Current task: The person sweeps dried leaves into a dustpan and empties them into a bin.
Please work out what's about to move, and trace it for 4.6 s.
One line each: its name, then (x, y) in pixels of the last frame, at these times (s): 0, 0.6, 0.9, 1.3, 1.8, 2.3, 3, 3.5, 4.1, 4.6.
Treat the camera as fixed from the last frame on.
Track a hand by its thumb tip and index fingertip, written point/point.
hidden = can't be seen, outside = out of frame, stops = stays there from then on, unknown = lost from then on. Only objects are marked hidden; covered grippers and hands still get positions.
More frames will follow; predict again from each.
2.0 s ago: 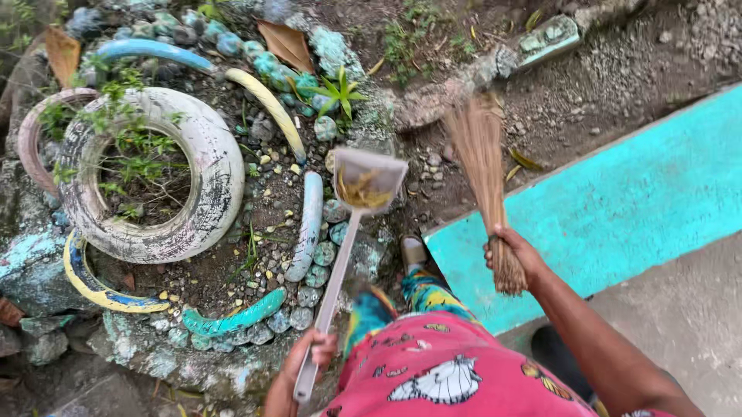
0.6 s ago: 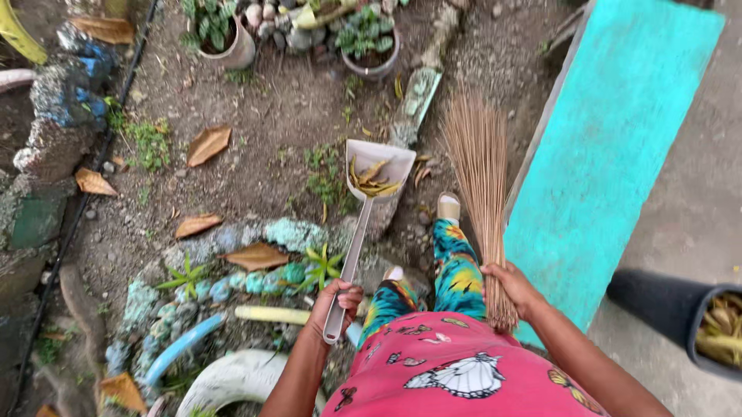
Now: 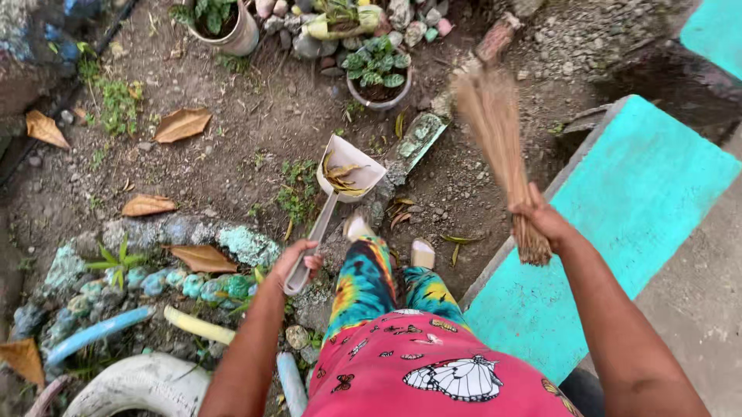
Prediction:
brown stick broom: (504, 162) (350, 192) (352, 153) (342, 118) (340, 91) (366, 138) (319, 184) (345, 208) (359, 179) (353, 185)
pale gray long-handled dustpan: (335, 195) (287, 169) (281, 170) (278, 174) (335, 222) (401, 260) (395, 272) stops
bunch of small yellow dried leaves: (341, 177) (290, 153) (281, 152) (274, 154) (322, 211) (386, 256) (383, 269) (382, 277) stops
left hand: (314, 242)/(315, 253) (300, 203)/(298, 209) (303, 210)/(303, 214) (298, 211)/(299, 215) (369, 253)/(378, 255) (439, 272)/(448, 269) (409, 279)/(416, 276) (413, 264)/(420, 257) (406, 256)/(414, 251) (409, 256)/(417, 252)
right hand: (512, 210)/(532, 186) (371, 222)/(376, 204) (355, 180)/(366, 166) (369, 131)/(366, 120) (385, 118)/(371, 103) (398, 122)/(377, 110) (353, 172)/(328, 162) (356, 182)/(335, 180) (388, 133)/(353, 145) (377, 152)/(356, 159)

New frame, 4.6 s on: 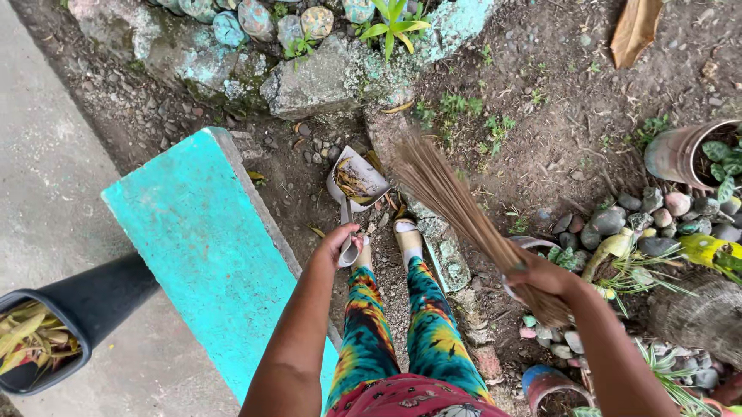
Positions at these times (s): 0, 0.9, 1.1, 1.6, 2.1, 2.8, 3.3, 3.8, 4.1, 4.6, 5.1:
brown stick broom: (478, 226) (450, 168) (448, 216) (440, 226) (317, 213) (291, 205) (330, 212) (328, 184) (290, 190) (305, 260) (347, 266)
pale gray long-handled dustpan: (350, 197) (345, 201) (341, 205) (337, 217) (340, 266) (324, 285) (323, 296) (335, 298) (332, 298) (337, 310) (339, 325)
bunch of small yellow dried leaves: (351, 184) (347, 189) (343, 191) (336, 198) (334, 247) (315, 268) (314, 279) (325, 282) (322, 283) (328, 294) (330, 309)
left hand: (360, 225)/(361, 235) (353, 229)/(358, 239) (356, 232)/(356, 242) (351, 264)/(354, 274) (362, 326)/(367, 329) (361, 353)/(367, 348) (361, 359)/(369, 361) (366, 345)/(376, 349) (367, 345)/(378, 348) (376, 366)/(385, 362) (373, 376)/(383, 385)
right hand: (505, 284)/(502, 243) (468, 219)/(472, 174) (493, 266)/(478, 213) (483, 271)/(470, 219) (349, 201)/(328, 216) (334, 222)/(319, 201) (354, 224)/(343, 196) (337, 188)/(332, 161) (308, 209)/(314, 188) (340, 273)/(322, 253) (392, 293)/(376, 256)

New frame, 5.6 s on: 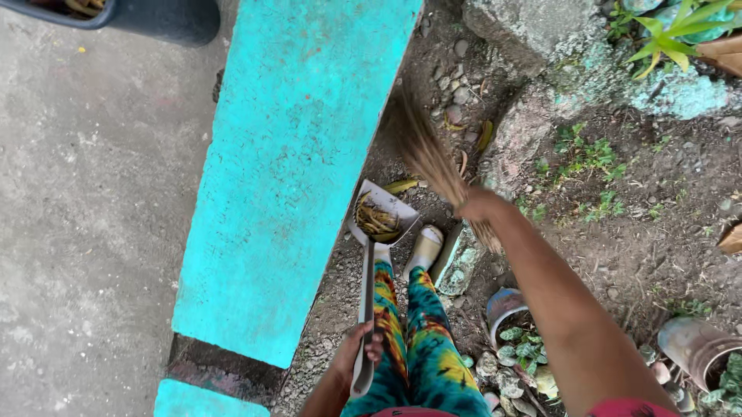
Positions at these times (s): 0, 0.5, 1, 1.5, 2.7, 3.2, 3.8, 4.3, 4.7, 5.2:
brown stick broom: (443, 171) (541, 166) (531, 158) (541, 177) (521, 189) (446, 274) (427, 318) (404, 322) (429, 246) (413, 353)
pale gray long-handled dustpan: (372, 241) (382, 241) (378, 260) (372, 253) (369, 252) (368, 259) (360, 268) (359, 264) (364, 273) (352, 282)
bunch of small yellow dried leaves: (376, 219) (386, 219) (382, 241) (378, 235) (372, 237) (374, 245) (366, 254) (366, 248) (367, 252) (351, 261)
left hand: (371, 320)/(373, 326) (374, 320)/(374, 325) (371, 330)/(368, 336) (369, 307)/(367, 317) (378, 285)/(378, 295) (378, 287)/(377, 294) (364, 287)/(364, 292) (371, 278)/(372, 283) (363, 284)/(366, 289) (352, 308)/(357, 314)
right hand: (453, 216)/(460, 200) (541, 201)/(550, 187) (536, 199)/(555, 177) (553, 213)/(566, 187) (537, 237)/(549, 199) (468, 338)/(479, 290) (424, 381)/(451, 341) (405, 381)/(424, 349) (418, 291)/(446, 265) outside/(446, 388)

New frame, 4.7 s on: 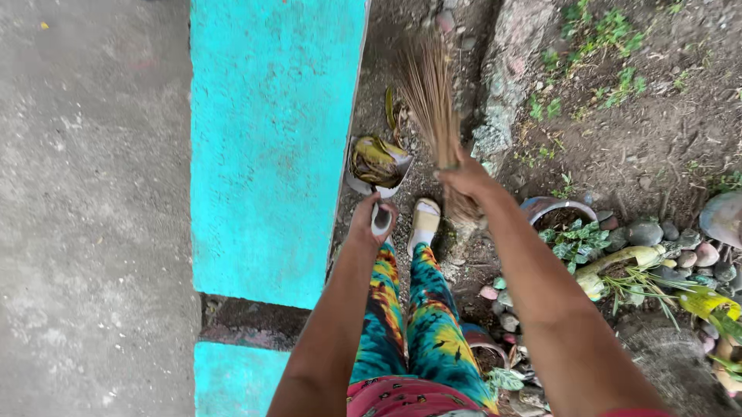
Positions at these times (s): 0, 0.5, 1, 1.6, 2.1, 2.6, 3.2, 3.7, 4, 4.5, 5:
brown stick broom: (441, 133) (445, 247) (417, 229) (425, 248) (433, 243) (418, 225) (519, 293) (599, 248) (265, 36) outside outside
pale gray long-handled dustpan: (377, 185) (366, 196) (364, 192) (358, 206) (359, 206) (355, 214) (417, 228) (335, 187) outside outside outside
bunch of small yellow dried leaves: (376, 161) (360, 175) (362, 170) (364, 177) (367, 183) (360, 190) (414, 222) (244, 176) hidden outside outside
left hand: (378, 197)/(382, 202) (372, 224)/(378, 229) (377, 201)/(378, 207) (358, 218)/(362, 226) (351, 222)/(355, 229) (345, 235)/(348, 240) (391, 290)/(390, 292) (307, 340)/(322, 331) outside outside outside
right hand: (437, 181)/(463, 154) (477, 320)/(487, 277) (428, 274)/(446, 241) (433, 288)/(453, 260) (432, 271)/(441, 252) (419, 274)/(440, 242) (541, 360)/(558, 300) (665, 367)/(690, 258) (385, 165)/(375, 40) outside outside

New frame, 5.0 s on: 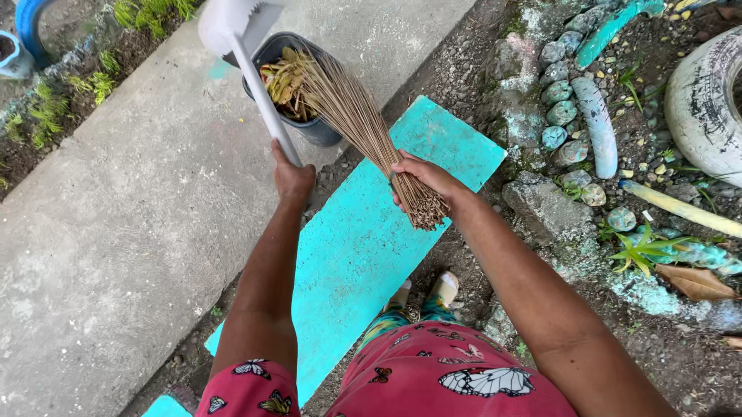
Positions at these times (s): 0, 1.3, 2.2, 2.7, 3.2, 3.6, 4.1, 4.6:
brown stick broom: (371, 139) outside outside outside outside outside outside outside
pale gray long-handled dustpan: (241, 49) (606, 373) outside outside outside outside outside outside
left hand: (311, 168)/(270, 138) (536, 358)/(532, 360) outside outside outside outside outside outside
right hand: (396, 166)/(401, 147) outside outside outside outside outside outside outside

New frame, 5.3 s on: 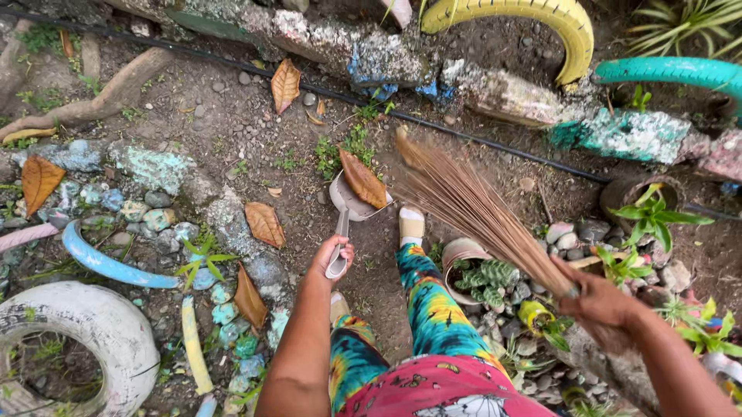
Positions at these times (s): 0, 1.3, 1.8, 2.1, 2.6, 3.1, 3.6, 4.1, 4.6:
brown stick broom: (510, 237) (373, 253) (359, 229) (366, 226) (366, 208) (352, 240) (332, 221) (320, 205) (317, 187)
pale gray long-handled dustpan: (350, 206) (305, 231) (279, 236) (276, 235) (274, 236) (273, 242) (269, 250) stops
large brown dried leaf: (362, 178) (337, 180) (314, 197) (305, 187) (305, 187) (304, 189) (296, 200) (294, 200) (309, 210)
large orange-brown dried leaf: (408, 148) (340, 185) (305, 204) (287, 213) (287, 214) (285, 219) (277, 225) (272, 209) (255, 186)
left hand: (345, 237)/(346, 241) (313, 266)/(315, 271) (293, 264)/(296, 269) (289, 262)/(292, 266) (288, 263)/(291, 267) (281, 273)/(285, 275) (275, 280)/(281, 286) (278, 271)/(283, 278) (275, 272)/(281, 276)
right hand: (557, 310)/(557, 258) (413, 303)/(410, 258) (391, 273)/(393, 236) (412, 287)/(405, 241) (427, 271)/(407, 230) (408, 302)/(392, 260) (398, 270)/(374, 235) (372, 261)/(357, 221) (365, 256)/(357, 214)

